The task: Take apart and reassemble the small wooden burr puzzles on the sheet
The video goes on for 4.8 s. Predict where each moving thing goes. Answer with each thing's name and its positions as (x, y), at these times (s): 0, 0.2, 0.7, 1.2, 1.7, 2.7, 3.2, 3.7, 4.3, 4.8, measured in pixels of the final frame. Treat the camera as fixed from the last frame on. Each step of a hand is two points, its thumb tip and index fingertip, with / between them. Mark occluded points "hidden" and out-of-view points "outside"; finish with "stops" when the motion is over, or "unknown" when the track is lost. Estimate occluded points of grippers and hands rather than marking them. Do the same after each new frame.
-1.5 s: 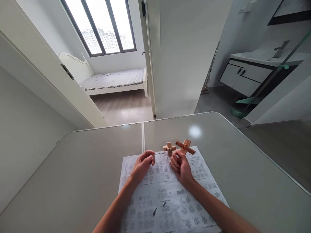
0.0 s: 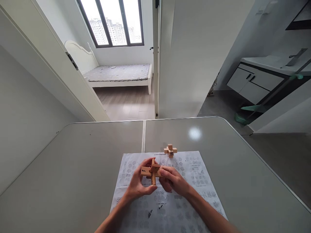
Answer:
reddish wooden puzzle slat with a side notch: (155, 169) (156, 170) (156, 169) (156, 168) (158, 164) (158, 161) stops
reddish wooden puzzle slat with a closed slot: (154, 174) (154, 174) (154, 174) (155, 174) (156, 168) (156, 166) stops
reddish wooden puzzle slat with a side notch: (150, 172) (150, 172) (150, 172) (150, 172) (152, 165) (153, 162) stops
left hand: (157, 188)/(154, 160) (158, 188)/(153, 158) (158, 187)/(153, 158) (159, 189)/(156, 158) (155, 181)/(153, 162) (153, 176)/(153, 166) (152, 174)/(154, 166) (153, 174)/(154, 166) (150, 168)/(151, 165) (152, 172)/(150, 168)
right hand: (160, 170)/(164, 180) (160, 169)/(162, 179) (161, 168)/(163, 177) (160, 168)/(162, 177) (161, 166)/(156, 170) (161, 166)/(157, 172) (162, 165)/(160, 173) stops

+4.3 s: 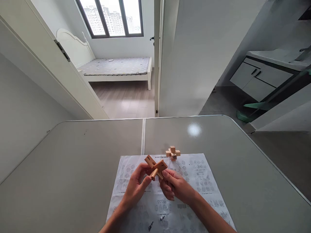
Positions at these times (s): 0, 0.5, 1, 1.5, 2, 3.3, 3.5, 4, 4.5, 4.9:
reddish wooden puzzle slat with a side notch: (160, 166) (159, 167) (154, 170) (140, 160) (135, 158) (131, 162) stops
reddish wooden puzzle slat with a closed slot: (155, 172) (156, 171) (159, 164) (157, 166) (157, 167) (154, 174) (153, 180) (152, 178) (155, 178) (157, 178)
reddish wooden puzzle slat with a side notch: (154, 165) (153, 166) (156, 163) (156, 163) (156, 164) (152, 170) (151, 176) (153, 176) stops
left hand: (150, 176)/(152, 170) (153, 181)/(150, 175) (150, 171)/(150, 171) (137, 163)/(138, 165) (133, 159)/(132, 159) (137, 167)/(143, 161) (143, 168)/(149, 167) stops
right hand: (163, 170)/(160, 181) (164, 170)/(161, 179) (164, 168)/(163, 178) (164, 168)/(165, 179) (163, 170)/(163, 179) (160, 177)/(161, 186) (159, 181)/(161, 191) (161, 184)/(154, 167) (162, 180)/(156, 168) (163, 177)/(157, 168)

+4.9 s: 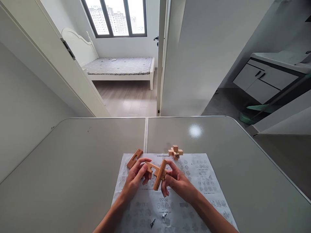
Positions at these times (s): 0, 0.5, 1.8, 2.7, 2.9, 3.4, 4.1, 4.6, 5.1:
reddish wooden puzzle slat with a closed slot: (160, 175) (161, 176) (165, 175) (162, 170) (162, 171) (154, 164) (127, 158) (127, 162) (127, 162)
reddish wooden puzzle slat with a side notch: (155, 171) (155, 171) (155, 170) (156, 163) (157, 165) (149, 161) (122, 155) (120, 159) (120, 160)
left hand: (146, 165)/(151, 163) (146, 164)/(151, 163) (147, 164)/(150, 163) (155, 171)/(158, 165) (157, 173)/(159, 166) (151, 168)/(151, 163) (126, 160)/(125, 155) (122, 162)/(118, 171) (121, 163)/(114, 171)
right hand: (166, 175)/(160, 166) (165, 175)/(161, 167) (166, 172)/(163, 167) (165, 168)/(164, 165) (165, 168)/(164, 166) (164, 171)/(164, 162) (163, 172)/(161, 168) stops

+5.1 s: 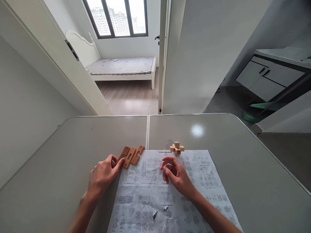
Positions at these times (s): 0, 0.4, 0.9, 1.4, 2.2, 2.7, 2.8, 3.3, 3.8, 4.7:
pale wooden block burr puzzle: (177, 148) (177, 148) (177, 148) (175, 144) (175, 143) (173, 145) (171, 148) (162, 171) (159, 177) (156, 174)
left hand: (124, 158)/(117, 166) (121, 155)/(115, 156) (156, 176)/(155, 173) (157, 176)/(157, 174) (155, 175)/(155, 179) (155, 175)/(155, 178) (155, 175)/(155, 178) (151, 173)/(157, 162) (154, 187)/(161, 176) (157, 187)/(153, 161)
right hand: (164, 167)/(163, 164) (179, 152)/(170, 160) (182, 149)/(174, 153) (176, 153)/(177, 158) (183, 152)/(180, 143) (181, 153)/(179, 147) (180, 154)/(177, 150) (170, 175)/(174, 173) (165, 178)/(164, 172) (161, 180)/(158, 183)

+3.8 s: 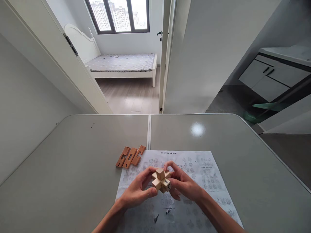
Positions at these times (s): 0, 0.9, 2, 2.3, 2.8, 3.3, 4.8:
pale wooden block burr puzzle: (161, 180) (159, 176) (162, 179) (161, 180) (161, 177) (159, 175) (156, 172)
left hand: (157, 192)/(163, 178) (160, 190)/(155, 162) (168, 195)/(159, 169) (167, 195)/(158, 169) (161, 185)/(161, 172) (155, 174)/(160, 172) (158, 179)/(160, 168)
right hand: (167, 181)/(166, 174) (164, 183)/(160, 186) (162, 184)/(167, 182) (161, 185)/(167, 184) (159, 184)/(159, 168) (158, 196)/(156, 167) (165, 173)/(162, 175)

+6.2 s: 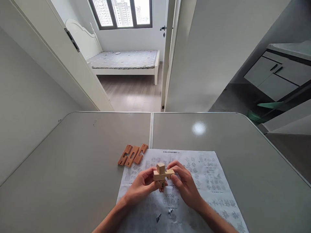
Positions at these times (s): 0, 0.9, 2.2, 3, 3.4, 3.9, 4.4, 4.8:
pale wooden block burr puzzle: (162, 175) (161, 174) (162, 174) (163, 175) (160, 176) (157, 173) (146, 164) (143, 163)
left hand: (163, 181)/(165, 182) (163, 179)/(155, 177) (156, 176)/(155, 164) (157, 176)/(157, 163) (162, 183)/(159, 163) (154, 176)/(162, 164) (147, 168)/(149, 157) (161, 189)/(169, 181)
right hand: (172, 174)/(168, 181) (166, 184)/(170, 189) (167, 167)/(170, 162) (168, 167)/(164, 166) (167, 169)/(163, 168) (167, 169)/(164, 166) (167, 169)/(165, 169) (168, 171)/(165, 172)

